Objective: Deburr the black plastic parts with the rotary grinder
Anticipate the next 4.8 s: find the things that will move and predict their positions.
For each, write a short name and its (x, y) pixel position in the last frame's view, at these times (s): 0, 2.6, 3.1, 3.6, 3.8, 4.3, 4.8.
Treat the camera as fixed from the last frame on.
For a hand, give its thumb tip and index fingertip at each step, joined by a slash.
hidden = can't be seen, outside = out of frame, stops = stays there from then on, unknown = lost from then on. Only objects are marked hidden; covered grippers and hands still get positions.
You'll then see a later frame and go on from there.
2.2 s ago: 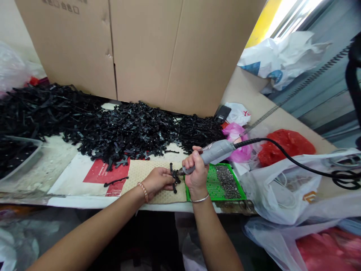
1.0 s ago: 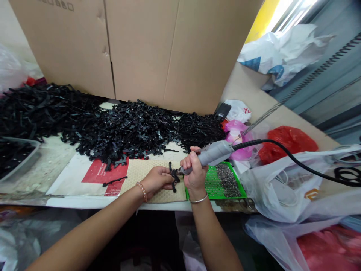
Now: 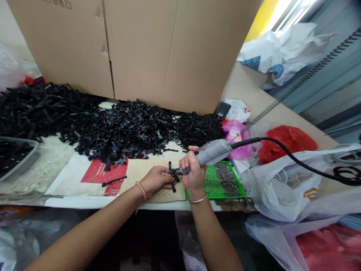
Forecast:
grey corded rotary tool: (209, 154) hidden hidden (186, 141) stops
black plastic hinged assembly: (173, 177) outside outside hidden hidden hidden hidden
black plastic strip with eyelets: (114, 181) (114, 181) (114, 181) (114, 181) (119, 182) (98, 170) (104, 180)
curved black plastic strip: (170, 151) (170, 151) (170, 151) (170, 151) (170, 151) (174, 145) (121, 179)
left hand: (177, 180)/(176, 176) outside outside (96, 181)/(102, 173) (116, 184)/(125, 181) (99, 165)/(106, 174) (103, 179)/(112, 180)

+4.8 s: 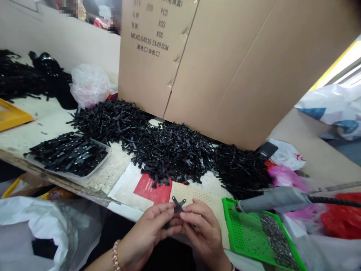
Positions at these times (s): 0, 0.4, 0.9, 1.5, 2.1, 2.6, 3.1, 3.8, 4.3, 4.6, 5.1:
black plastic strip with eyelets: (175, 209) (182, 224) (181, 235) (174, 223) (174, 220) (175, 218) (171, 229) (179, 218) (162, 223) (164, 222) (165, 221)
curved black plastic strip: (179, 206) (181, 228) (189, 224) (199, 205) (206, 204) stops
black plastic strip with eyelets: hidden hidden hidden hidden hidden hidden (123, 138) (160, 242) (161, 225) (164, 222) (165, 221)
left hand: (179, 209)/(180, 210) (187, 222)/(191, 218) (190, 235)/(193, 228) (178, 212)/(176, 205) (129, 151)/(135, 149) (121, 147)/(127, 144) (123, 141)/(126, 142) (174, 255)/(172, 232) (164, 227)/(166, 223) (168, 226)/(168, 226) (167, 223)/(166, 225)
right hand: (186, 221)/(181, 219) (184, 255)/(183, 234) (192, 227)/(185, 217) (195, 215)/(193, 201) unknown

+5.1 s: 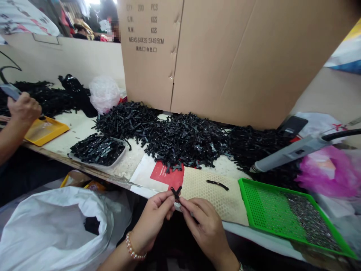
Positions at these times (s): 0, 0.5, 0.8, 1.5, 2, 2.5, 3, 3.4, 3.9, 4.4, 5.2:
black plastic strip with eyelets: (177, 196) (179, 196) (168, 188) (162, 192) (180, 202) (185, 206) (187, 211) (186, 210) (186, 209) stops
black plastic strip with eyelets: (177, 196) (178, 195) (163, 183) (159, 187) (173, 196) (180, 204) (190, 216) (188, 219) stops
black plastic cross-shaped connector: hidden hidden hidden (178, 159) (182, 185) (185, 196) (190, 190) stops
left hand: (178, 196)/(179, 200) (180, 196)/(180, 200) (166, 183)/(167, 189) (163, 183)/(166, 191) (179, 193)/(182, 194) (185, 198)/(186, 200) (194, 212)/(193, 223) (192, 212)/(190, 223) (192, 208)/(190, 220) (191, 204)/(188, 215) (189, 202)/(188, 212)
right hand: (186, 208)/(179, 198) (187, 208)/(179, 198) (183, 186)/(178, 179) (180, 161)/(176, 158) (183, 187)/(187, 179) (188, 203)/(187, 191) (190, 197)/(187, 181) (187, 197)/(185, 182) (189, 198)/(187, 183) (189, 194)/(187, 181) (189, 194)/(189, 184)

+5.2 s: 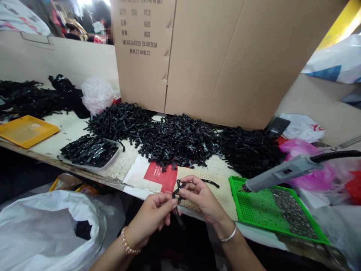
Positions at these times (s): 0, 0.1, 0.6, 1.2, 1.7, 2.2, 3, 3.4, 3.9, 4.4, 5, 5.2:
grey corded rotary tool: (278, 173) (278, 173) (278, 173) (278, 173) (278, 173) (290, 154) (330, 205) (326, 209) (320, 207) outside (289, 167) (289, 167)
black plastic strip with eyelets: (176, 204) (176, 204) (172, 196) (182, 192) (193, 189) (210, 186) (224, 192) stops
curved black plastic strip: (209, 181) (209, 181) (209, 181) (210, 181) (219, 162) (218, 167) stops
black plastic strip with eyelets: (179, 216) (179, 216) (175, 202) (174, 203) (186, 196) (205, 191) hidden hidden hidden hidden hidden hidden
black plastic cross-shaped connector: (180, 187) (181, 187) (177, 192) (184, 191) (196, 189) (214, 187) (227, 193) stops
left hand: (181, 199)/(180, 209) (180, 199)/(179, 209) (175, 194)/(175, 194) (185, 187)/(183, 190) (201, 185)/(196, 188) (217, 184)/(213, 186) (234, 193)/(226, 193) stops
right hand: (180, 191)/(181, 182) (180, 191)/(181, 182) (177, 201)/(180, 195) (210, 185)/(205, 179) (223, 168)/(217, 167) (256, 167)/(295, 159) (285, 194)/(285, 193) (281, 197)/(282, 196) (278, 198)/(278, 196) (301, 188)/(296, 181) (259, 164)/(256, 162) (259, 163)/(256, 162)

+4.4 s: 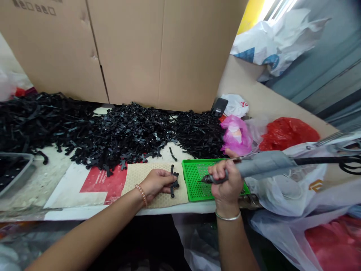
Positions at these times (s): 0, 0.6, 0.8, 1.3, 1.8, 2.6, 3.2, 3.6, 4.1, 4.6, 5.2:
grey corded rotary tool: (253, 166) (197, 145) (197, 145) (200, 146) (199, 148) (239, 172) (243, 186) (243, 184) (241, 187) (204, 170) (200, 168)
right hand: (224, 161)/(222, 155) (194, 146)/(193, 144) (193, 146)/(193, 144) (192, 148)/(193, 146) (189, 148)/(190, 147) (218, 161)/(219, 159) (216, 174)/(217, 172) (215, 174)/(216, 172) (218, 173)/(220, 170) (193, 158)/(193, 155) (192, 159)/(193, 157)

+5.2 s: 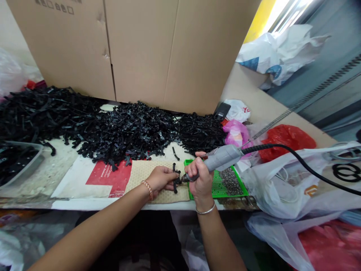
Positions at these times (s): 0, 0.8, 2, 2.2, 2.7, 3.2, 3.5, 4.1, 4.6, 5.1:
grey corded rotary tool: (215, 160) (213, 162) (214, 162) (211, 162) (205, 160) (240, 176) (240, 180) (239, 179) (248, 170) (212, 156)
right hand: (197, 158)/(198, 156) (194, 159)/(195, 157) (195, 160)/(196, 157) (191, 161)/(192, 159) (190, 163)/(190, 157) (221, 170)/(222, 168) (221, 175)/(223, 172) (219, 174)/(221, 173) (225, 162)/(224, 157) (196, 151)/(198, 149)

